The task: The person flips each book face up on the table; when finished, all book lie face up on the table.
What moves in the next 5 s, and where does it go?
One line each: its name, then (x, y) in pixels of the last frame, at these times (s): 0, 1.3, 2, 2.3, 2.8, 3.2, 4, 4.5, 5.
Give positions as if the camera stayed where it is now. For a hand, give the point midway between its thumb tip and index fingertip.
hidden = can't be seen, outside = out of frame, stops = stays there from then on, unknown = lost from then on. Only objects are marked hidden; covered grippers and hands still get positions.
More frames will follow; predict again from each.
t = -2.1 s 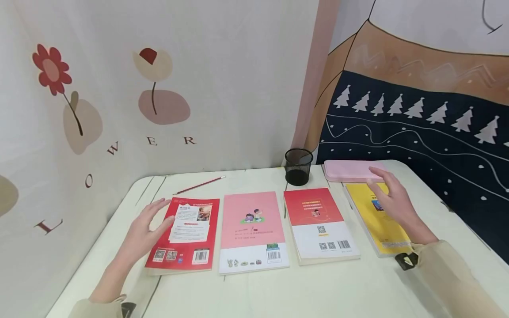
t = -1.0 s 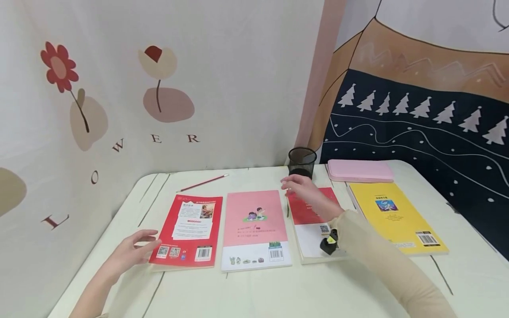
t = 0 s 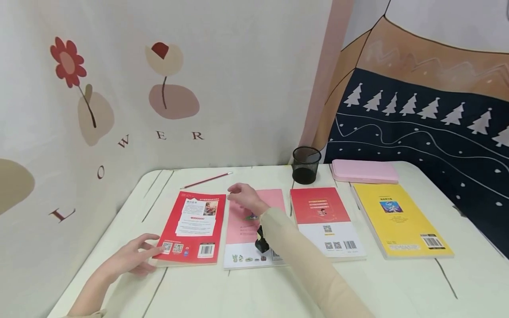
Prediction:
red storybook with illustrated cover: (192, 227) (192, 229) (193, 228) (193, 229) (192, 224) (190, 221) (193, 216) (191, 212) (190, 212)
right hand: (220, 194) (214, 197) (213, 190) (213, 193) (214, 187) (214, 184) (217, 180) stops

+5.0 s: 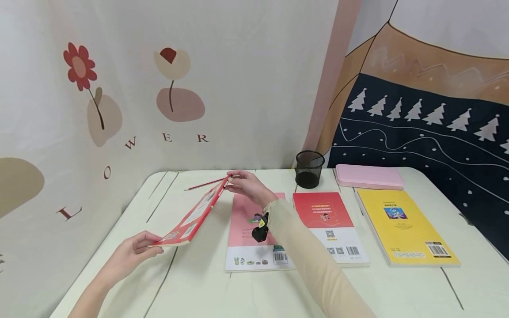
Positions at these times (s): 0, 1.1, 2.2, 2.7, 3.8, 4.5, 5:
red storybook with illustrated cover: (193, 213) (191, 211) (188, 213) (185, 212) (178, 204) (189, 223) (192, 227)
left hand: (154, 247) (150, 241) (142, 232) (138, 232) (132, 226) (136, 236) (147, 245)
right hand: (221, 179) (219, 173) (217, 172) (215, 179) (220, 196) (223, 196) (220, 192)

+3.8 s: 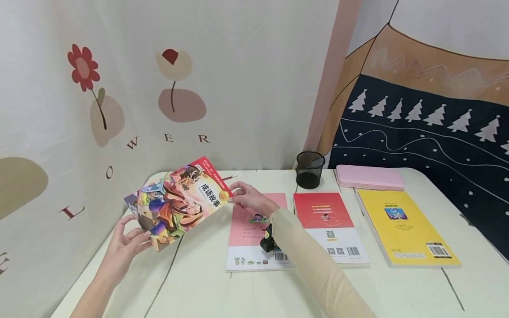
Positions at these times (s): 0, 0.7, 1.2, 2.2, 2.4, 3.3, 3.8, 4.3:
red storybook with illustrated cover: (180, 203) (190, 223) (193, 226) (194, 231) (193, 230) (191, 228) stops
left hand: (134, 225) (138, 235) (149, 244) (153, 254) (153, 255) (150, 255) (156, 235) (192, 236)
right hand: (221, 196) (224, 196) (221, 192) (215, 200) (215, 200) (216, 197) (234, 185) (250, 188)

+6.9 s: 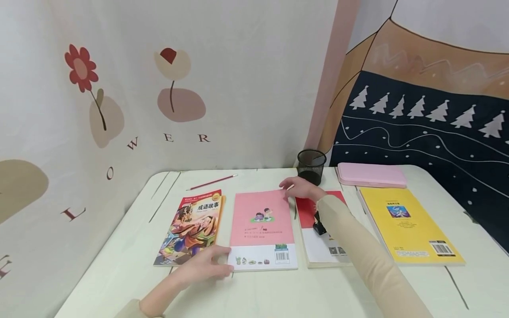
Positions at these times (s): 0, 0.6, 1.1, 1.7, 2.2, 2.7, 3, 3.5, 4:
pink and white book: (262, 229) (262, 227) (261, 223) (261, 224) (262, 222) (262, 215) (262, 212) (264, 210) (266, 209)
left hand: (224, 260) (225, 259) (222, 252) (223, 250) (223, 245) (220, 238) (220, 237) (222, 237) (225, 239)
right hand: (275, 192) (272, 188) (277, 185) (277, 185) (280, 184) (280, 173) (280, 168) (282, 164) (283, 161)

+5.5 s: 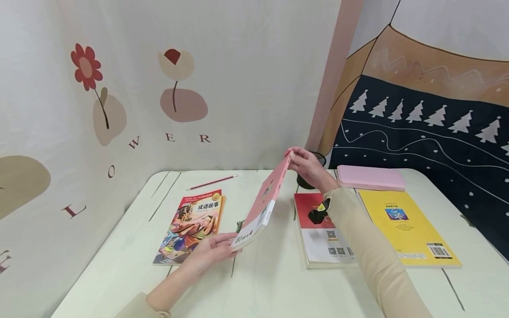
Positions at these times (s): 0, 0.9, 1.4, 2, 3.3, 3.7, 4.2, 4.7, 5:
pink and white book: (263, 202) (261, 199) (261, 203) (259, 207) (256, 219) (253, 224) (252, 228) stops
left hand: (229, 243) (234, 246) (236, 249) (241, 255) (253, 268) (255, 272) (258, 275) stops
right hand: (282, 153) (278, 154) (276, 153) (272, 153) (253, 168) (246, 174) (242, 185) (242, 190) (242, 192)

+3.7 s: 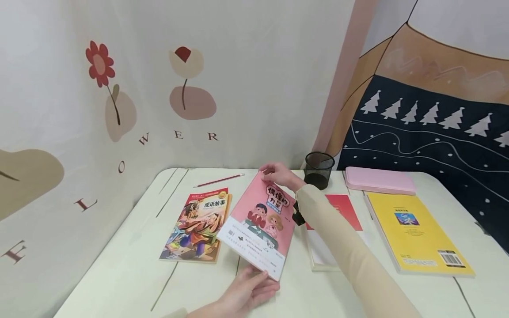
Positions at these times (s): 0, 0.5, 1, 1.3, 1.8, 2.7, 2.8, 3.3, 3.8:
left hand: (261, 272) (263, 276) (264, 276) (264, 277) (266, 274) (267, 276) (266, 275) (244, 251) (222, 248)
right hand: (253, 174) (249, 184) (249, 189) (248, 191) (246, 192) (265, 186) (269, 186) (287, 191) (286, 198)

